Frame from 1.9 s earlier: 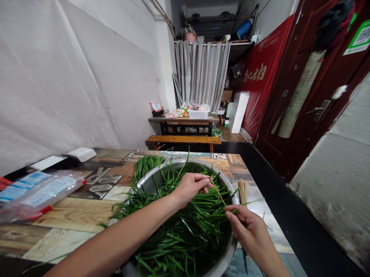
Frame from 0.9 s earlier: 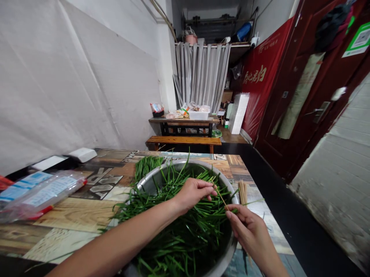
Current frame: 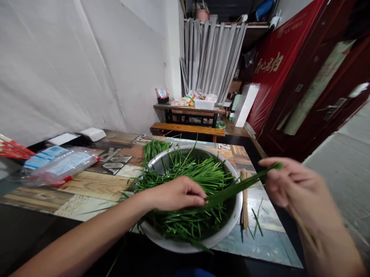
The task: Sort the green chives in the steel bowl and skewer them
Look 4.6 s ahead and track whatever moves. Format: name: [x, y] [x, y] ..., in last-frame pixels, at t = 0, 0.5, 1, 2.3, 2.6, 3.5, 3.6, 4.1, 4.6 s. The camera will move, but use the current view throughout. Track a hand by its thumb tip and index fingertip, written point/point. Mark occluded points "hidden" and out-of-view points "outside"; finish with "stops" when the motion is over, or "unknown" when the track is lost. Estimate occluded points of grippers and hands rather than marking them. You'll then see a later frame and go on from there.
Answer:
thin bamboo skewer: [302, 225] [233, 186] [228, 185] [226, 184] [228, 184] [229, 181] [229, 181] [249, 202] hidden
small handful of green chives: [234, 190] [214, 211] [214, 210] [214, 209] [215, 209] [218, 209] [218, 209] [230, 210] [208, 211]
left hand: [206, 205]/[205, 213] [211, 183]/[210, 184] [213, 169]/[214, 171] [217, 171]/[218, 169] [219, 173]/[219, 171] [211, 177]/[211, 177] [210, 179]/[210, 179] [228, 206]/[236, 207] [170, 218]/[173, 228]
right hand: [261, 173]/[256, 165] [243, 210]/[238, 202] [238, 205]/[233, 197] [235, 203]/[228, 199] [237, 203]/[229, 196] [238, 203]/[231, 195] [238, 203]/[231, 195] [250, 214]/[244, 202] unknown

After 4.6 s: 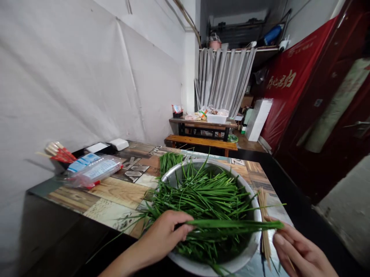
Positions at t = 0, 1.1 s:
left hand: [192, 226]/[193, 238] outside/[192, 264]

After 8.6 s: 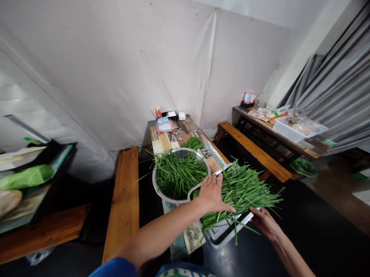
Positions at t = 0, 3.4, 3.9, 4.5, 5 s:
rectangular steel tray: [220, 209] [182, 187] [89, 149] [152, 136] [151, 136]
large pile of loose chives: [237, 194] [183, 176] stops
left hand: [234, 211]/[219, 173] [150, 198]/[160, 196] [83, 173]/[82, 168] [145, 142]/[145, 142] unknown
right hand: [250, 207]/[251, 213] [208, 207]/[206, 200] [212, 220]/[212, 216] [192, 137]/[194, 135] [196, 142]/[197, 141]

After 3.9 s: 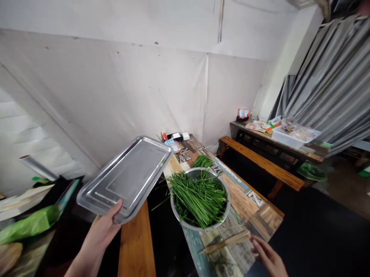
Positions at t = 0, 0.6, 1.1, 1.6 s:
rectangular steel tray: [127, 178] [167, 159] [166, 159] [164, 160]
left hand: [123, 204]/[122, 198] [162, 165]/[161, 166] unknown
right hand: [255, 242]/[251, 238] [205, 155]/[206, 153] [207, 160]/[209, 159] [206, 154]/[207, 155]

